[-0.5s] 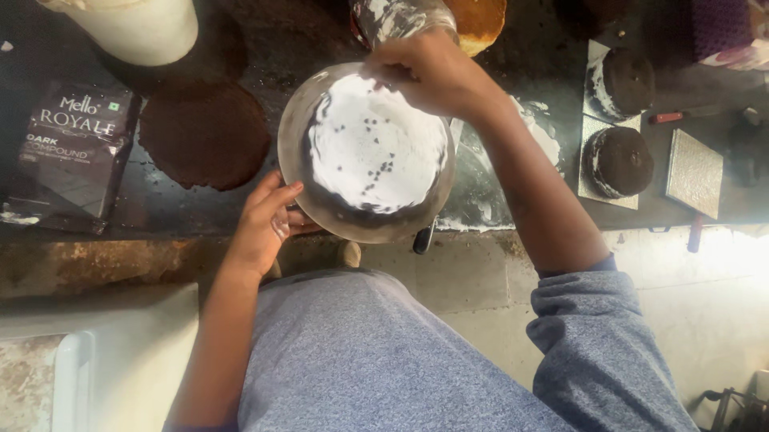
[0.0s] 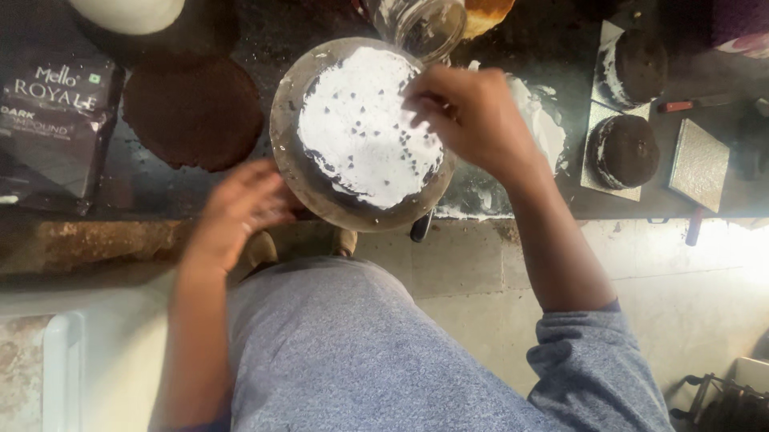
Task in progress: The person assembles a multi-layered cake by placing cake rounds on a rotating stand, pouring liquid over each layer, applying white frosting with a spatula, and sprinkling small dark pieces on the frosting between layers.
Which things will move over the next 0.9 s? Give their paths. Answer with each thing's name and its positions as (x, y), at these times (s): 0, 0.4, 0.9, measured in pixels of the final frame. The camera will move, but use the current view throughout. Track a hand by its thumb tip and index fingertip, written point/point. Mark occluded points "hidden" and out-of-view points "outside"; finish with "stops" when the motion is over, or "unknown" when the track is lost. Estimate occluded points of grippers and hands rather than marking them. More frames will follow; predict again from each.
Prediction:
flat chocolate cake round: (193, 110) (188, 113) (205, 93)
pinch of small dark chocolate chips: (416, 112) (379, 153) (416, 151)
left hand: (274, 179)/(280, 172) (185, 124)/(98, 116) (196, 72)/(145, 39)
right hand: (425, 110)/(408, 103) (394, 154)/(382, 148) (427, 164)/(417, 154)

